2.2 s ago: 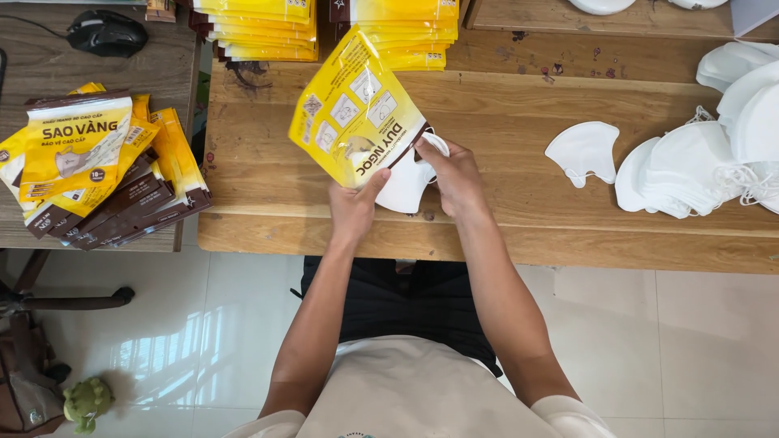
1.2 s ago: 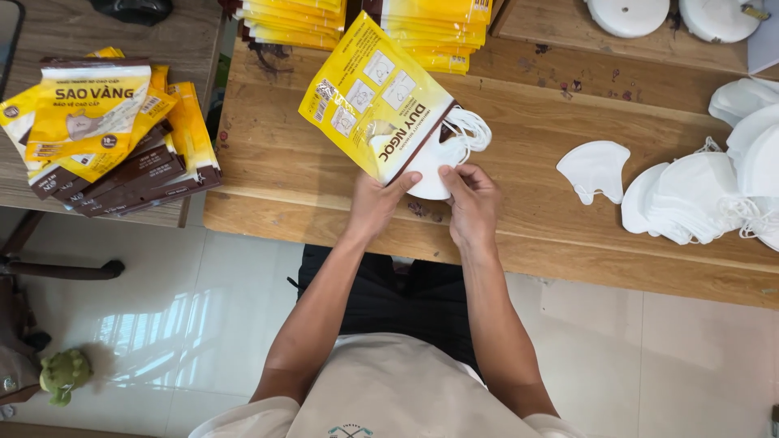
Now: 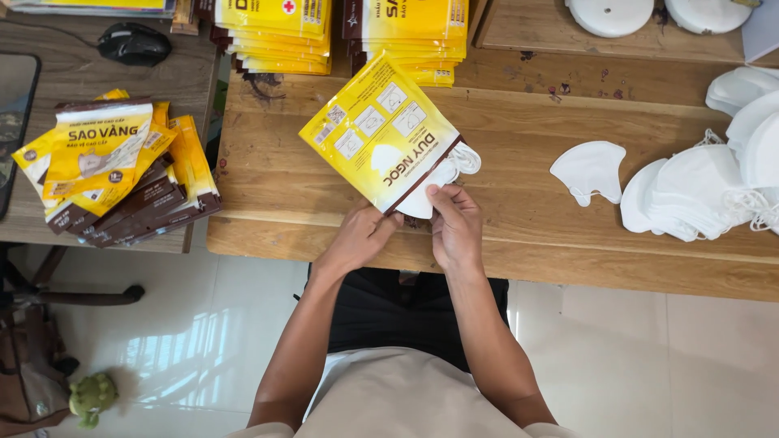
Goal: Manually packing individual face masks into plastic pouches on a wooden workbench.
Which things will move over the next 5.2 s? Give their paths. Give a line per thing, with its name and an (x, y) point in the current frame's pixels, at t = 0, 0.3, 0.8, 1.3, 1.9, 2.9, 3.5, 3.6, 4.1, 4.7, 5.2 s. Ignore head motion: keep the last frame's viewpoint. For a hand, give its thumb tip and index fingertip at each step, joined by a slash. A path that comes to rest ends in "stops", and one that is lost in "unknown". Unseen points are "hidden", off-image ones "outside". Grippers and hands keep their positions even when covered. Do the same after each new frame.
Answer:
yellow Duy Ngoc pouch: (380, 134) (378, 138) (408, 142) (395, 162) (390, 180) (398, 178) (426, 204) (422, 216) (419, 207) (417, 202) (414, 205)
bunch of white face masks: (428, 183) (423, 182) (457, 172) hidden hidden hidden hidden hidden hidden hidden hidden
left hand: (403, 217)/(400, 225) (406, 200)/(387, 188) (428, 191)/(423, 201) (428, 198)/(422, 207) (414, 192)/(412, 199) (399, 224)/(396, 211) (399, 193)/(405, 190) (393, 189)/(401, 185) (399, 179)/(400, 168) (405, 189)/(405, 178) (406, 191)/(406, 179)
right hand: (430, 183)/(435, 189) (420, 190)/(424, 194) (438, 189)/(438, 189) (421, 196)/(415, 197) (424, 196)/(455, 160) (432, 200)/(433, 190) (473, 217)/(474, 188) (466, 207)/(467, 192) (462, 175)/(467, 177) (437, 190)/(443, 180) (424, 197)/(433, 190)

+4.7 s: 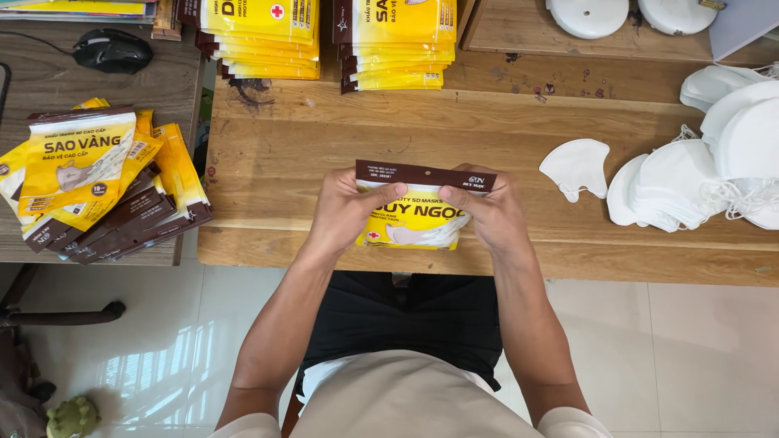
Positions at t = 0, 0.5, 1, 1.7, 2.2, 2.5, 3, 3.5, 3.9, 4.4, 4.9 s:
yellow Duy Ngoc pouch: (417, 206) (416, 209) (406, 213) (405, 204) (409, 202) (414, 206) (408, 169) (377, 113) outside outside outside
left hand: (407, 193)/(406, 182) (407, 194)/(407, 183) (410, 202)/(414, 188) (397, 189)/(397, 187) (399, 186)/(402, 181) (405, 173)/(403, 173) (364, 138)/(372, 143) (312, 118)/(320, 109) (195, 5)/outside outside (149, 163)/(108, 149)
right hand: (436, 193)/(442, 183) (424, 200)/(433, 192) (419, 199)/(417, 190) (423, 192)/(419, 189) (433, 193)/(433, 192) (446, 180)/(450, 180) (485, 138)/(437, 152) (409, 159)/(409, 136) outside outside (438, 175)/(433, 164)

